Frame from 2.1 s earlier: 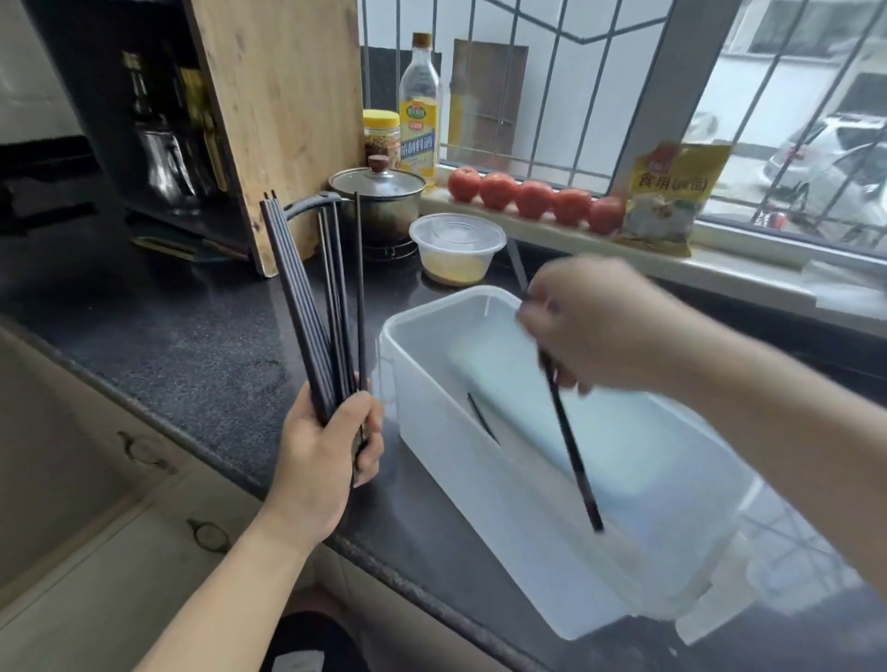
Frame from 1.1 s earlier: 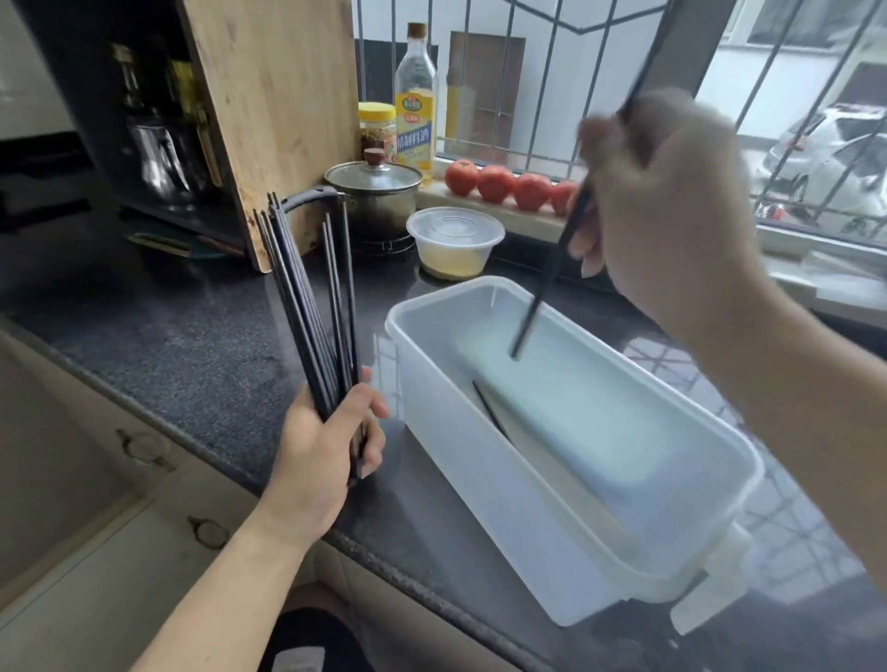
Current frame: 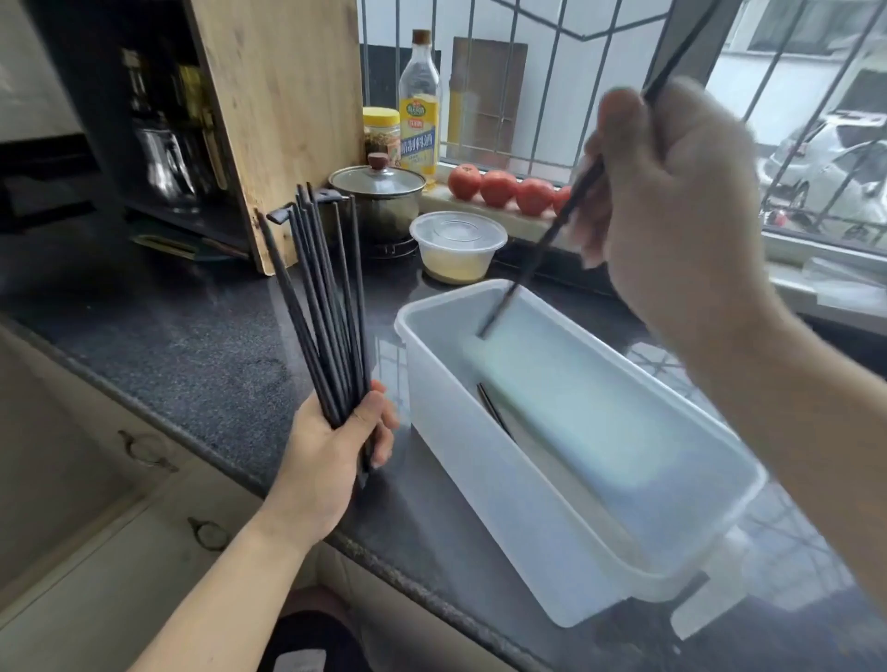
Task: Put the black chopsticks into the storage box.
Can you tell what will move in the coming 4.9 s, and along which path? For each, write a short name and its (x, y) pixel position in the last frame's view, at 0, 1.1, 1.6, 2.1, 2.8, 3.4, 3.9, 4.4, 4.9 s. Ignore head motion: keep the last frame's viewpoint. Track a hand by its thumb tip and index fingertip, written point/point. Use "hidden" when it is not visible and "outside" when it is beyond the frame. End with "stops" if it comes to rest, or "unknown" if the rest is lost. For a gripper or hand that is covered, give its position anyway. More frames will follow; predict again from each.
bundle of black chopsticks: (333, 333) (348, 343) (356, 345) (365, 352) stops
black chopstick: hidden (546, 222) (528, 404) hidden hidden hidden hidden hidden hidden
black chopstick: hidden hidden (408, 328) (440, 339) (551, 416) hidden hidden hidden hidden
black chopstick: hidden hidden hidden hidden (408, 324) (417, 324) (423, 326) (505, 274) hidden
left hand: (381, 387)/(379, 395) (395, 402)/(399, 399) (396, 403)/(405, 389) (411, 409)/(415, 403) (397, 400)/(409, 389) (398, 407)/(395, 400) (402, 409)/(400, 400) (405, 413)/(407, 407) (397, 406)/(410, 392)
right hand: (603, 99)/(587, 148) (551, 177)/(537, 220) (508, 379)/(538, 384) (452, 332)/(446, 336) (522, 363)/(551, 383) (532, 411)/(515, 423) (536, 428)/(536, 438) (510, 225)/(501, 262) (521, 370)/(552, 384)

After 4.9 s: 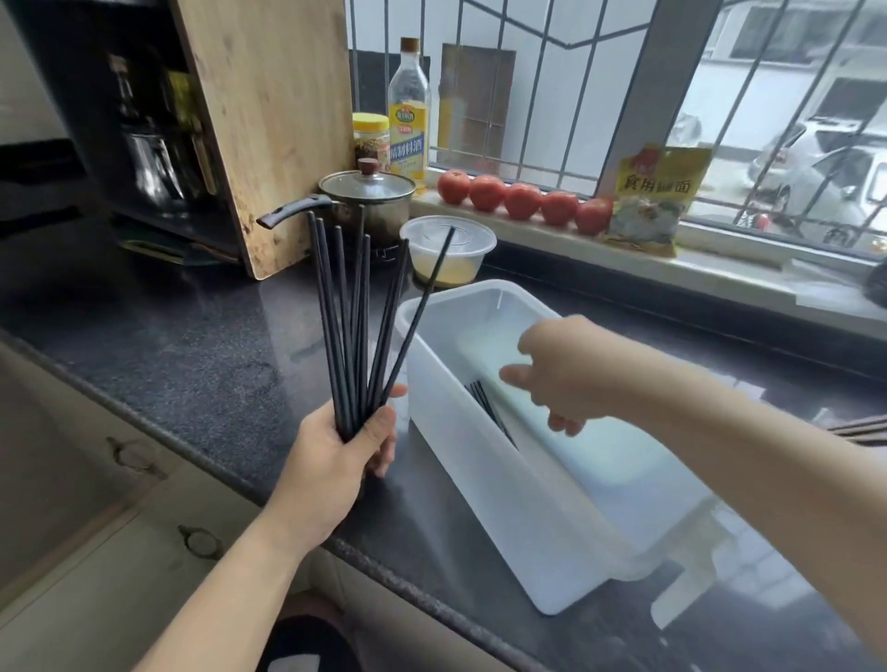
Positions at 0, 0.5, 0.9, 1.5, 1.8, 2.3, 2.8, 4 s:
bundle of black chopsticks: (353, 353) (380, 364) (347, 348) (373, 365) (382, 369) (364, 349) (377, 366) (361, 344)
black chopstick: (410, 335) (435, 357) (564, 344) hidden hidden hidden hidden hidden
black chopstick: hidden hidden hidden (421, 364) (471, 322) (549, 418) hidden hidden
black chopstick: hidden hidden hidden hidden hidden (404, 346) (427, 364) hidden
left hand: (388, 408)/(400, 394) (413, 419)/(424, 414) (380, 398)/(396, 388) (409, 415)/(422, 414) (409, 418)/(431, 411) (389, 400)/(411, 386) (408, 411)/(426, 420) (388, 396)/(394, 412)
right hand: (509, 370)/(540, 385) (425, 355)/(433, 374) (544, 256)/(560, 279) (459, 358)/(449, 356) (467, 291)/(469, 322) (516, 367)/(543, 372) (447, 362)/(438, 369) (510, 325)/(495, 340)

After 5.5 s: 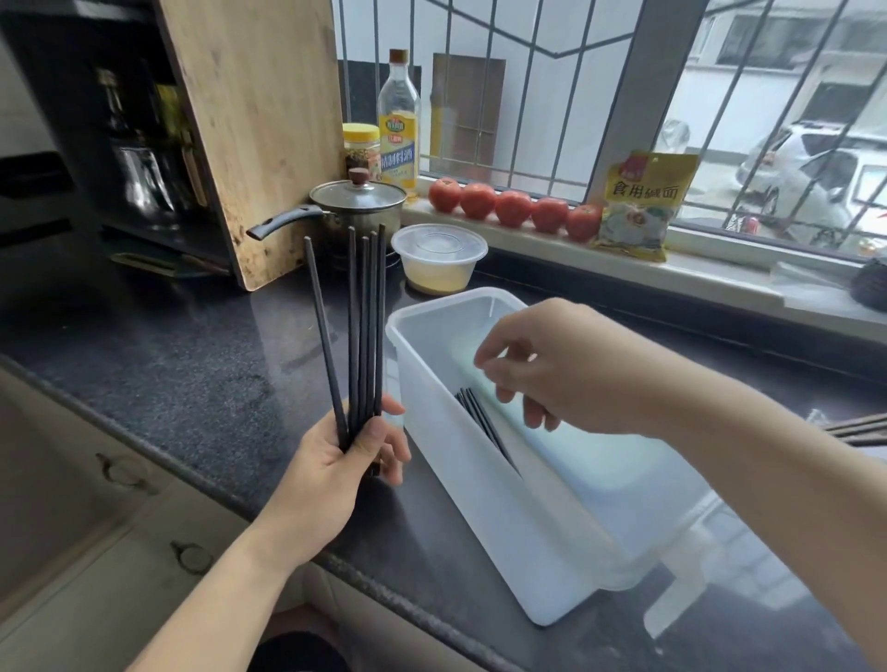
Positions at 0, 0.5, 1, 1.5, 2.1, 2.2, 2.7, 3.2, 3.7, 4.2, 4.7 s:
bundle of black chopsticks: (358, 353) (358, 357) (361, 355) (395, 383) (365, 362) (363, 361) (393, 382) (367, 363) (379, 366) hidden hidden
black chopstick: hidden hidden hidden (418, 369) (528, 421) (506, 420) hidden hidden hidden hidden hidden
black chopstick: hidden hidden hidden hidden (380, 348) (381, 351) (418, 368) (559, 328) hidden hidden hidden
black chopstick: hidden hidden hidden hidden hidden hidden hidden (382, 343) (407, 349) (676, 180) (545, 286)
black chopstick: hidden hidden hidden hidden hidden hidden hidden hidden hidden (349, 345) (378, 361)
left hand: (388, 413)/(400, 412) (377, 415)/(395, 412) (379, 415)/(398, 410) (395, 430)/(422, 434) (376, 411)/(401, 406) (373, 410)/(396, 407) (392, 421)/(411, 430) (379, 416)/(403, 411) (380, 413)/(396, 438) (364, 402)/(398, 411) (382, 416)/(412, 423)
right hand: (492, 356)/(480, 369) (542, 208)/(528, 231) (505, 404)/(516, 413) (416, 363)/(420, 381) (501, 370)/(524, 397) (494, 394)/(516, 410) (432, 366)/(423, 376) (549, 249)/(560, 281) (502, 355)/(494, 371) (699, 143)/(655, 187) (536, 254)/(536, 300)

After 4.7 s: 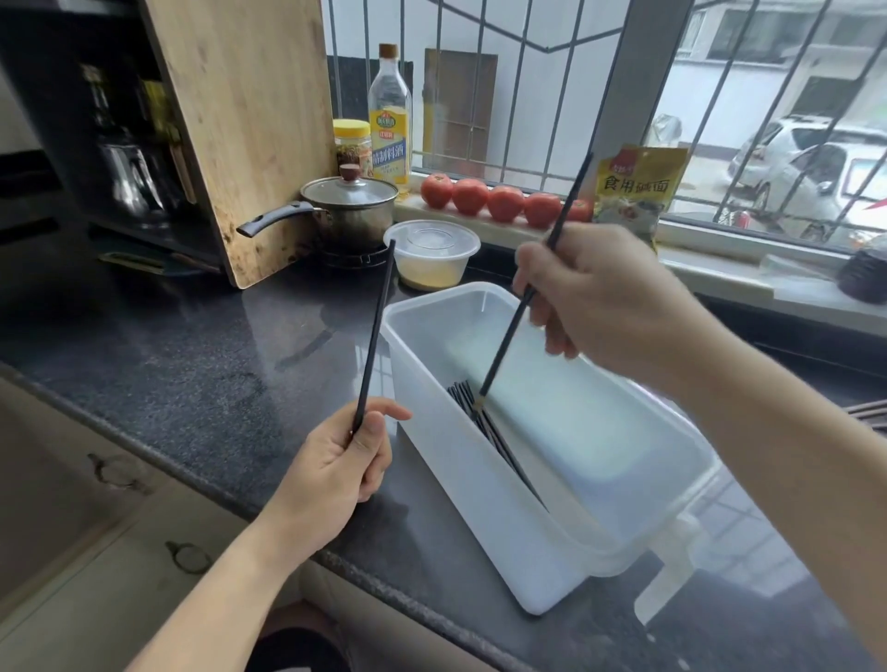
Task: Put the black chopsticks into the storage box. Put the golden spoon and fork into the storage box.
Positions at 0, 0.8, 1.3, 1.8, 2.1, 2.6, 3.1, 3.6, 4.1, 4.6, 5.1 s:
translucent plastic storage box: (535, 443) (535, 443) (535, 443) (535, 443) (522, 407) (726, 468) stops
black chopstick: (370, 358) (360, 273) (641, 234) hidden hidden hidden hidden hidden hidden hidden hidden
left hand: (375, 412)/(405, 418) (360, 345)/(389, 369) (433, 340)/(457, 346) (461, 384)/(453, 370) (495, 365)/(462, 371) outside outside outside outside outside (880, 456)/outside
right hand: (526, 248)/(527, 294) (496, 293)/(481, 312) (632, 217)/(625, 257) (530, 381)/(547, 401) (627, 290)/(606, 314) outside outside outside outside outside outside

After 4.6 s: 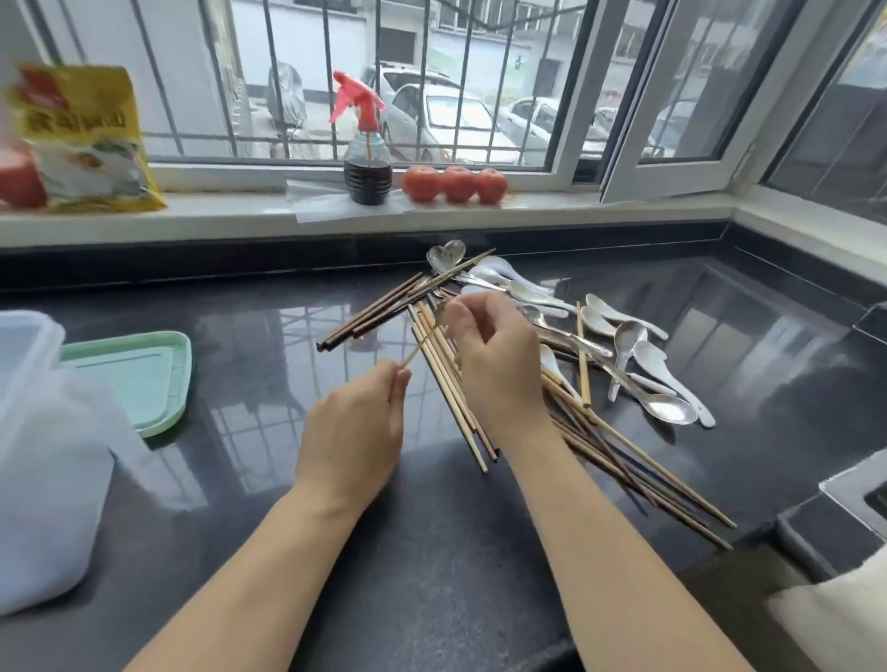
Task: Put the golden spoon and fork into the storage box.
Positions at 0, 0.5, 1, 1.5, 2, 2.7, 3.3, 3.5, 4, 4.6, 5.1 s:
translucent plastic storage box: (39, 464) (39, 464) (39, 464) (39, 464) (39, 464) outside outside stops
golden flower-shaped spoon: (420, 346) (347, 322) (354, 327) (348, 328) outside hidden hidden hidden hidden outside outside
golden flower-shaped spoon: hidden hidden hidden (430, 299) (96, 290) hidden outside hidden hidden hidden hidden
left hand: (397, 364)/(392, 391) (342, 345)/(365, 358) (348, 347)/(370, 361) (342, 352)/(365, 360) outside outside unknown
right hand: (451, 306)/(448, 312) (489, 341)/(487, 343) (483, 351)/(480, 357) (436, 301)/(427, 311) (145, 289)/(135, 320) outside outside outside unknown

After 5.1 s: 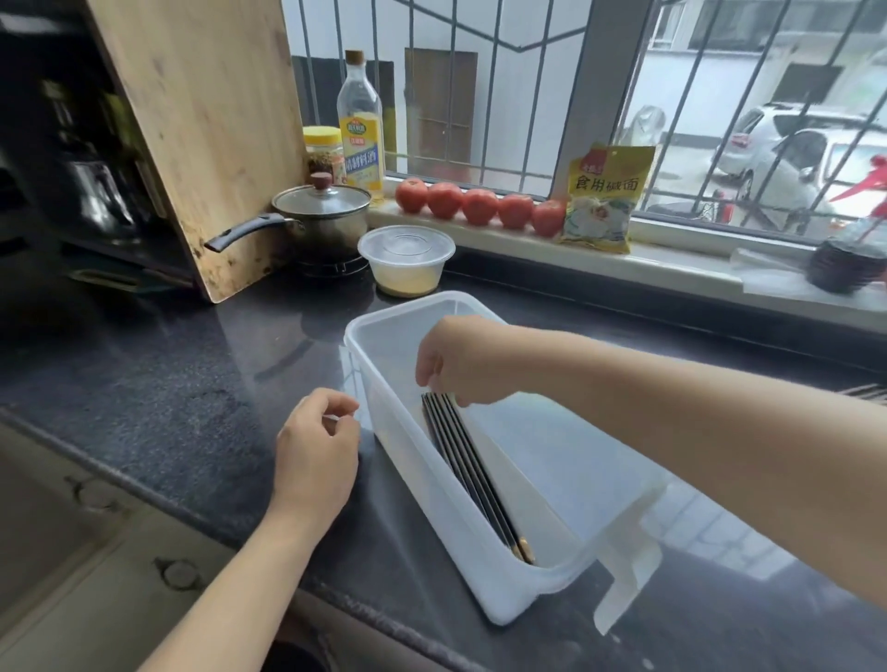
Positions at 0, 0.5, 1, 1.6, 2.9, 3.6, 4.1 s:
small silver fork: hidden hidden hidden outside (803, 442) (792, 434) (795, 434)
left hand: (340, 419)/(356, 409) outside (849, 508)/(886, 520) (854, 521)/outside (798, 450)/(844, 477) (781, 436)/(822, 464) (791, 438)/(827, 464)
right hand: (447, 373)/(433, 381) (815, 412)/(809, 415) outside outside (814, 502)/(808, 497) outside outside

